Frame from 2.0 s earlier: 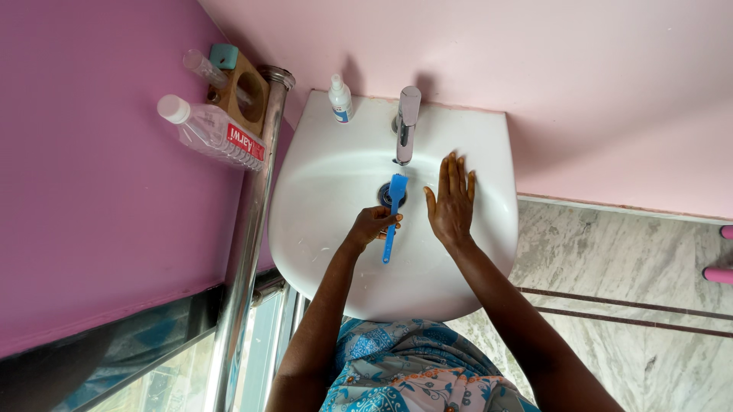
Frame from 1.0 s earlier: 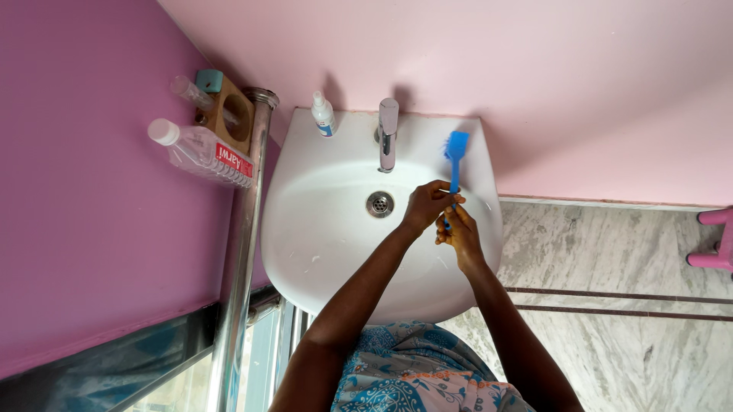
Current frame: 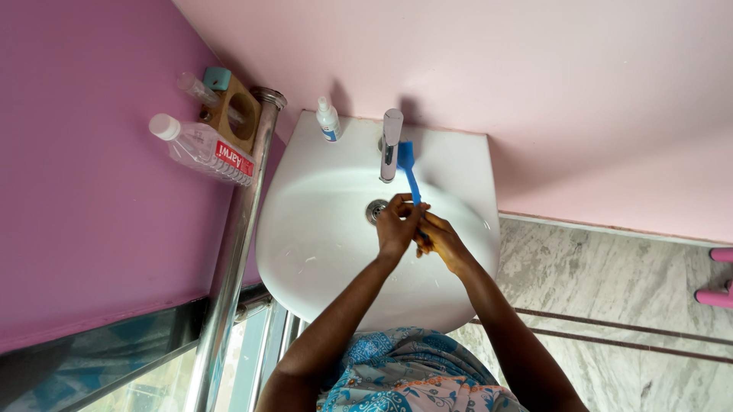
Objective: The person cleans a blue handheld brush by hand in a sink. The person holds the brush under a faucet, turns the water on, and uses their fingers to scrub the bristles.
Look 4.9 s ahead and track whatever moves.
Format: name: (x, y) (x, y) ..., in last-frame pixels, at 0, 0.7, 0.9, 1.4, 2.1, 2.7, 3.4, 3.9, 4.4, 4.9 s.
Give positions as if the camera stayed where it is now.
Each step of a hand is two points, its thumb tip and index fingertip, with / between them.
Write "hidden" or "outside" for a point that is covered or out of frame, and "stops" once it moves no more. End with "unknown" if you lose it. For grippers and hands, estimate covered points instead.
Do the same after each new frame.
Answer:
blue scrub brush: (413, 187) (395, 193) (376, 189) (384, 174) (382, 169) (366, 176) (361, 183) (358, 183) (411, 190) (436, 181)
left hand: (423, 206)/(417, 200) (406, 216)/(401, 213) (389, 211)/(386, 207) (386, 192)/(389, 188) (379, 185)/(382, 181) (363, 192)/(364, 186) (357, 200)/(358, 194) (358, 201)/(359, 196) (410, 207)/(411, 204) (436, 193)/(435, 194)
right hand: (421, 218)/(411, 224) (404, 226)/(397, 236) (392, 222)/(385, 233) (384, 207)/(376, 212) (379, 202)/(371, 197) (365, 210)/(358, 203) (360, 214)/(352, 215) (362, 218)/(352, 216) (408, 222)/(397, 219) (430, 207)/(419, 207)

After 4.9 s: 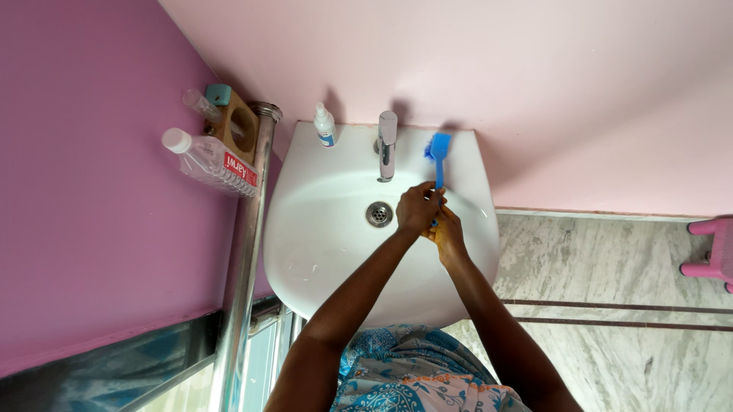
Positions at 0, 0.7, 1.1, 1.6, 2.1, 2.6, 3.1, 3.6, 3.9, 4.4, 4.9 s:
blue scrub brush: (440, 179) (432, 172) (431, 194) (448, 186) (397, 194) (410, 200) (392, 198) (371, 206) (406, 210) (416, 191) (417, 196)
left hand: (441, 191)/(441, 192) (436, 185)/(436, 185) (435, 212)/(433, 208) (449, 201)/(449, 198) (400, 212)/(399, 208) (409, 217)/(409, 212) (394, 214)/(394, 211) (379, 223)/(377, 220) (409, 226)/(409, 224) (421, 206)/(418, 204) (421, 210)/(417, 207)
right hand: (436, 205)/(424, 206) (432, 198)/(422, 202) (430, 227)/(419, 225) (444, 214)/(432, 213) (398, 225)/(388, 232) (405, 227)/(394, 231) (394, 226)/(384, 231) (381, 234)/(372, 240) (407, 239)/(397, 239) (417, 218)/(408, 226) (417, 224)/(406, 230)

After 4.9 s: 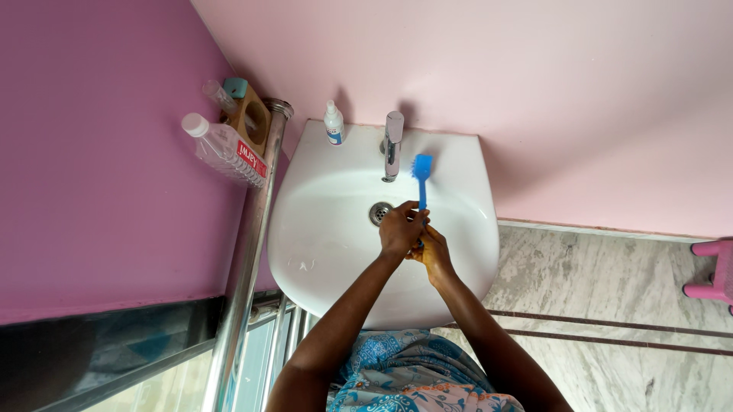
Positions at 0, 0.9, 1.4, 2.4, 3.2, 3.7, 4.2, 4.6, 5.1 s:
blue scrub brush: (423, 197) (428, 182) (466, 196) (427, 217) (391, 208) (371, 198) (356, 199) (349, 202) (320, 217)
left hand: (426, 211)/(422, 208) (434, 199)/(430, 198) (468, 210)/(465, 209) (427, 234)/(427, 231) (395, 223)/(393, 221) (378, 209)/(373, 206) (361, 212)/(360, 211) (357, 217)/(356, 216) (331, 230)/(331, 235)
right hand: (421, 225)/(410, 230) (428, 213)/(416, 219) (458, 223)/(446, 224) (420, 245)/(409, 246) (394, 235)/(385, 241) (378, 221)/(372, 231) (361, 227)/(355, 235) (359, 235)/(351, 234) (337, 244)/(331, 253)

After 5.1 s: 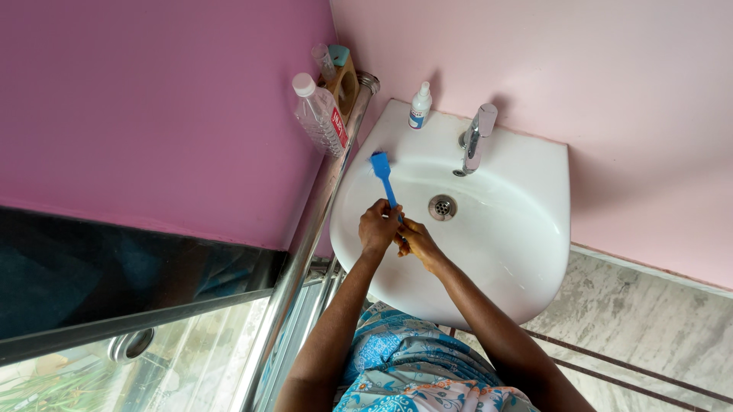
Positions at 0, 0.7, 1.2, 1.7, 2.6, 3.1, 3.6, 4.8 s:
blue scrub brush: (389, 192) (432, 214) (452, 214) (488, 234) (465, 236) (446, 235) (494, 237) (435, 201)
left hand: (399, 207)/(397, 212) (439, 220)/(436, 224) (459, 224)/(455, 228) (495, 240)/(482, 243) (474, 240)/(465, 245) (456, 238)/(448, 246) (503, 241)/(494, 246) (446, 205)/(443, 212)
right hand: (399, 222)/(391, 230) (435, 231)/(431, 246) (455, 236)/(448, 248) (488, 251)/(481, 264) (467, 249)/(462, 264) (451, 248)/(447, 264) (499, 250)/(491, 267) (446, 216)/(446, 232)

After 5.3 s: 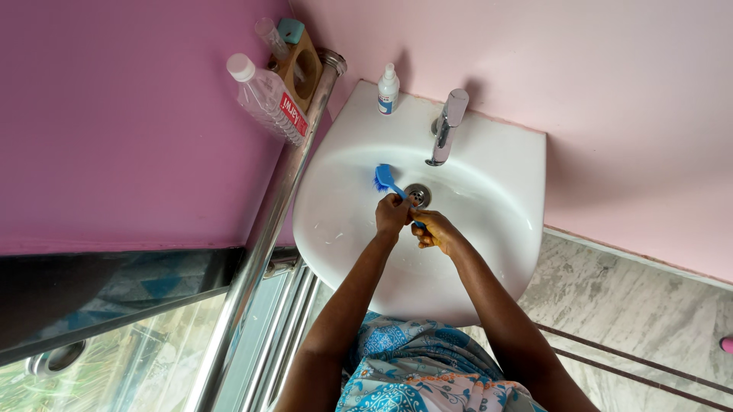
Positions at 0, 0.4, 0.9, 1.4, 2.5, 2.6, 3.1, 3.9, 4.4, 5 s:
blue scrub brush: (402, 196) (398, 229) (444, 243) (422, 246) (474, 192) (463, 187) (486, 166) (482, 159) (501, 162) (498, 153)
left hand: (411, 197)/(408, 205) (406, 229)/(407, 234) (450, 240)/(453, 248) (429, 244)/(432, 253) (479, 201)/(479, 198) (469, 194)/(470, 191) (489, 175)/(492, 171) (489, 166)/(490, 164) (505, 171)/(506, 170) (502, 162)/(502, 160)
right hand: (412, 208)/(407, 225) (410, 238)/(415, 258) (451, 252)/(451, 272) (428, 261)/(430, 278) (472, 213)/(462, 219) (466, 208)/(455, 215) (484, 186)/(471, 195) (485, 182)/(471, 190) (500, 184)/(486, 191) (498, 175)/(485, 182)

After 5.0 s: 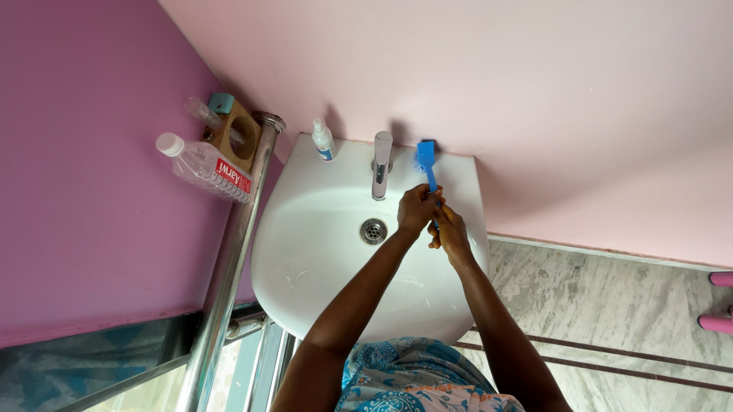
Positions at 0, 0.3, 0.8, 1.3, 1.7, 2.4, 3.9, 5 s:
blue scrub brush: (433, 185) (434, 203) (432, 187) (414, 201) (446, 190) (433, 191) (362, 201) (373, 191)
left hand: (438, 193)/(439, 191) (439, 213)/(441, 211) (437, 196)/(439, 194) (419, 210)/(421, 208) (448, 201)/(449, 201) (436, 200)/(437, 202) (366, 210)/(368, 214) (374, 198)/(380, 200)
right hand: (436, 206)/(427, 214) (437, 227)/(427, 232) (436, 209)/(427, 215) (418, 224)/(410, 232) (444, 214)/(433, 221) (433, 216)/(423, 223) (365, 227)/(357, 229) (373, 216)/(367, 223)

